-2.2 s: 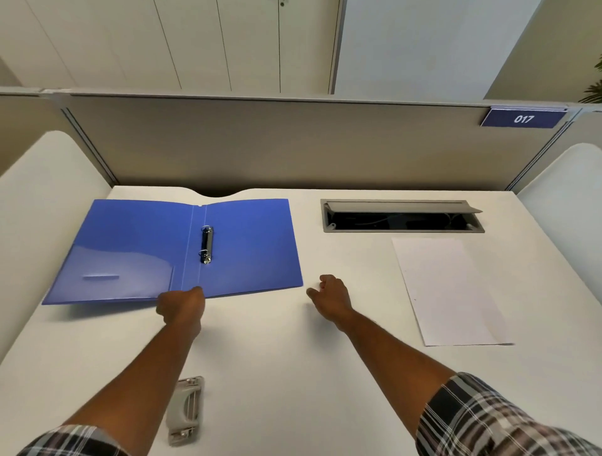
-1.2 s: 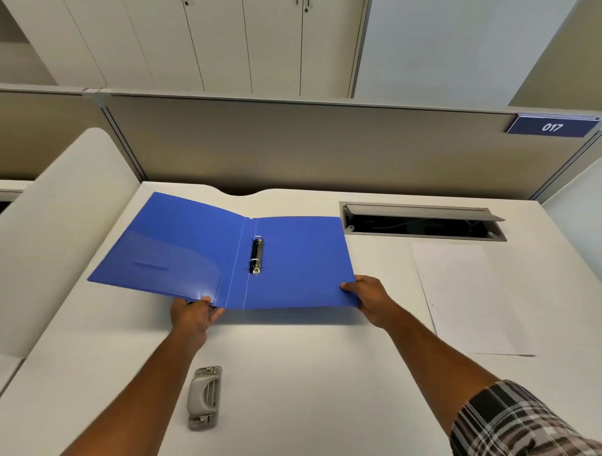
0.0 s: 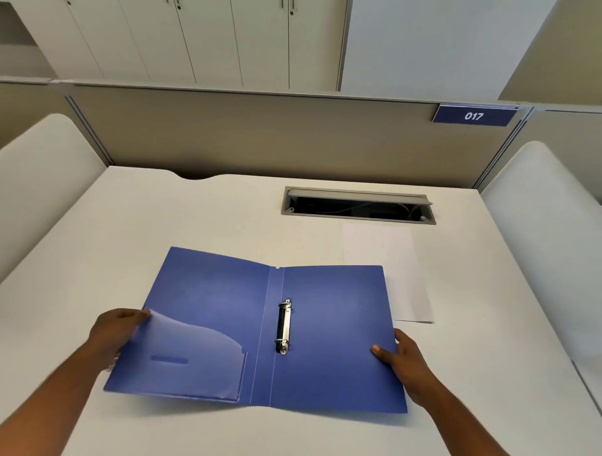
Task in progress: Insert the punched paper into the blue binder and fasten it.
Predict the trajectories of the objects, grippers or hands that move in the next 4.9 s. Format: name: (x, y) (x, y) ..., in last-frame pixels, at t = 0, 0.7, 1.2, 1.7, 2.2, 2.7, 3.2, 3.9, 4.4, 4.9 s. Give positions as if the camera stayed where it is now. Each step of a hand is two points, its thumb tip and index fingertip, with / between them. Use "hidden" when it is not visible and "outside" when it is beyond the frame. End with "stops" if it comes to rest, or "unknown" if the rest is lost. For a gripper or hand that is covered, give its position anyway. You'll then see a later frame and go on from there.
blue ring binder: (267, 334) (283, 359) (279, 359) stops
left hand: (152, 311)/(146, 319) (173, 332)/(162, 324) (222, 344)/(214, 320) (280, 377)/(298, 359) (297, 368)/(296, 374) (294, 365)/(292, 374) (292, 364)/(292, 366) (321, 293)/(323, 294) (356, 299)/(349, 277) (347, 299)/(347, 278)
right hand: (370, 347)/(375, 334) (398, 356)/(413, 350) (362, 373)/(353, 349) (307, 366)/(304, 365) (298, 364)/(299, 370) (304, 363)/(301, 372) (307, 363)/(305, 365) (400, 307)/(407, 302) (413, 295)/(429, 301) (424, 283)/(428, 277)

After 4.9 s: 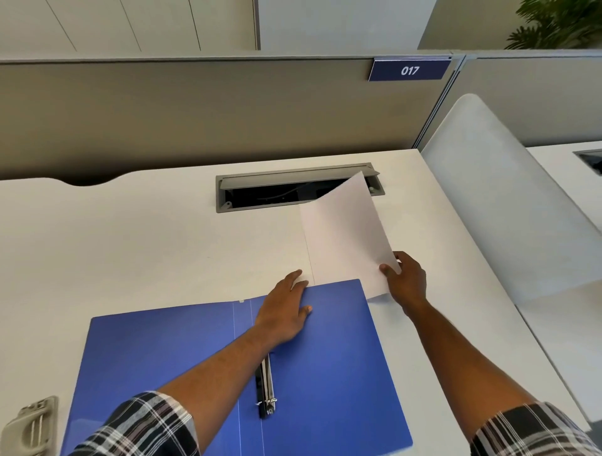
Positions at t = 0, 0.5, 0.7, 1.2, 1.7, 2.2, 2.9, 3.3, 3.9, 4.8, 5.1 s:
punched white paper sheets: (346, 240) (342, 227) (324, 254) (318, 351) (327, 381) (321, 376) (326, 377) (326, 381) stops
left hand: (309, 304)/(305, 278) (293, 271)/(285, 260) (271, 267)/(265, 259) (264, 344)/(269, 339) (246, 357)/(250, 354) (262, 346)/(260, 356) (270, 381)/(261, 380) (271, 398)/(268, 403) (271, 402)/(266, 407) (279, 410)/(270, 379) (278, 408)/(274, 371)
right hand: (384, 266)/(387, 258) (395, 247)/(391, 241) (374, 277)/(372, 273) (350, 370)/(350, 355) (361, 397)/(360, 382) (353, 391)/(355, 370) (358, 389)/(361, 371) (357, 394)/(359, 377) (355, 399)/(358, 383) (356, 392)/(365, 373) (361, 387)/(366, 377)

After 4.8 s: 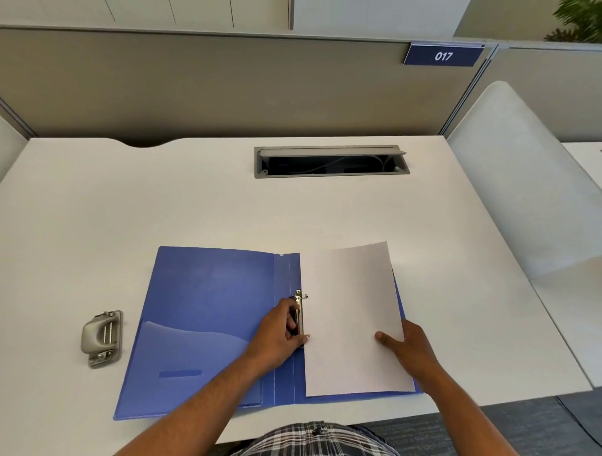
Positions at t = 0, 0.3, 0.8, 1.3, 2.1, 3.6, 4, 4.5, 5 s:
blue ring binder: (277, 328) (277, 328) (277, 328) (277, 328) (279, 330) (263, 297) stops
punched white paper sheets: (353, 319) (352, 321) (350, 322) (349, 323) (349, 323) (349, 323) (329, 287) (332, 289) (319, 286)
left hand: (308, 338)/(301, 313) (307, 337)/(304, 308) (289, 341)/(288, 332) (287, 337)/(294, 337) (289, 335)/(295, 339) (279, 303)/(278, 300) (291, 343)/(294, 324) (295, 345)/(296, 321) (343, 305)/(344, 305)
right hand: (376, 332)/(384, 320) (380, 330)/(385, 324) (399, 330)/(399, 327) (322, 332)/(319, 332) (311, 333)/(306, 335) (291, 299)/(292, 299) (357, 320)/(371, 312) (379, 318)/(385, 317) (340, 335)/(346, 329)

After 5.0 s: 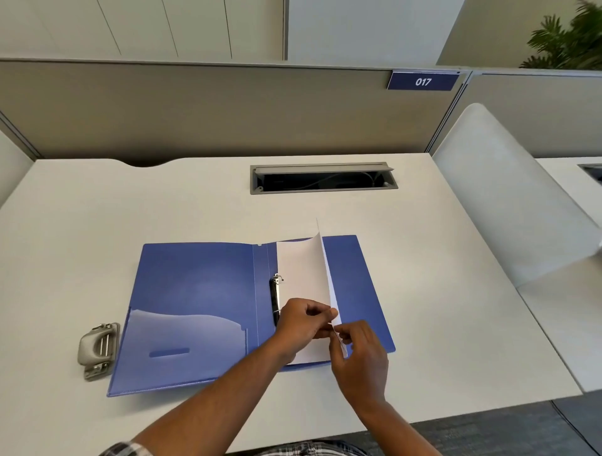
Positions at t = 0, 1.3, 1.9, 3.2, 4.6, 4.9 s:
punched white paper sheets: (310, 293) (313, 296) (281, 304) (275, 299) (267, 303) (261, 304)
left hand: (334, 311)/(335, 311) (272, 307)/(263, 322) (196, 327)/(187, 345) (224, 297)/(212, 317) (325, 314)/(329, 312) (329, 310)/(330, 311)
right hand: (332, 342)/(338, 336) (370, 308)/(369, 335) (365, 321)/(367, 336) (328, 320)/(342, 312) (351, 316)/(352, 313) (328, 328)/(333, 316)

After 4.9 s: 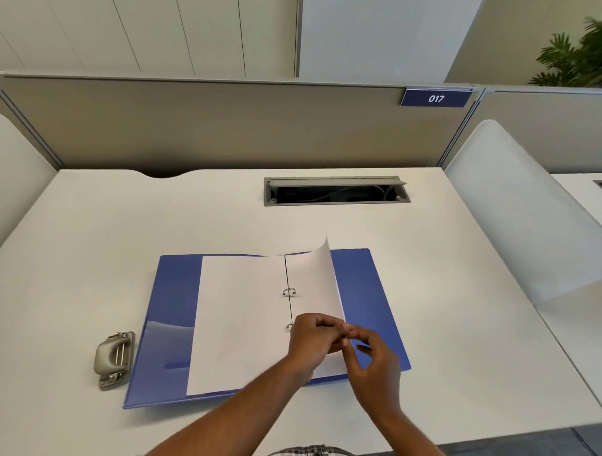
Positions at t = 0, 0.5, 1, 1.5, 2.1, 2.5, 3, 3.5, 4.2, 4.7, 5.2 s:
punched white paper sheets: (277, 317) (279, 317) (295, 316) (295, 315) (291, 320) (291, 317) (260, 316) (244, 318) stops
left hand: (345, 325)/(346, 326) (339, 325)/(340, 320) (313, 313)/(305, 314) (220, 325)/(213, 333) (205, 342)/(189, 356) (242, 304)/(238, 303) (290, 283)/(285, 288) (207, 305)/(203, 310) (215, 323)/(203, 338) (223, 318)/(200, 326) (221, 318)/(197, 323)
right hand: (344, 344)/(349, 331) (349, 336)/(351, 325) (375, 329)/(380, 319) (383, 337)/(389, 329) (381, 334)/(388, 327) (378, 318)/(383, 309) (290, 329)/(291, 317) (318, 351)/(322, 336) (301, 345)/(302, 340) (291, 347)/(296, 355) (286, 360)/(282, 353)

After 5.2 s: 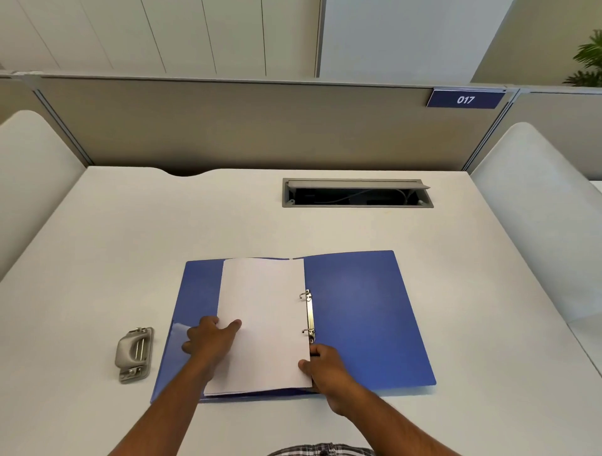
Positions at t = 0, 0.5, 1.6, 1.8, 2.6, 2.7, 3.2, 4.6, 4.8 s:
punched white paper sheets: (262, 324) (262, 319) (355, 320) stops
left hand: (237, 319)/(214, 322) (236, 313)/(235, 312) (316, 311)/(321, 314) (309, 329)/(311, 323) (316, 328)/(318, 327) (314, 328)/(316, 324) (314, 328)/(315, 321) (306, 306)/(303, 296) (307, 304)/(300, 295)
right hand: (301, 366)/(297, 358) (303, 359)/(299, 359) (382, 332)/(390, 322) (384, 330)/(392, 321) (313, 364)/(321, 336) (314, 367)/(322, 338) (313, 371)/(325, 342) (311, 339)/(313, 336) (303, 344)/(313, 340)

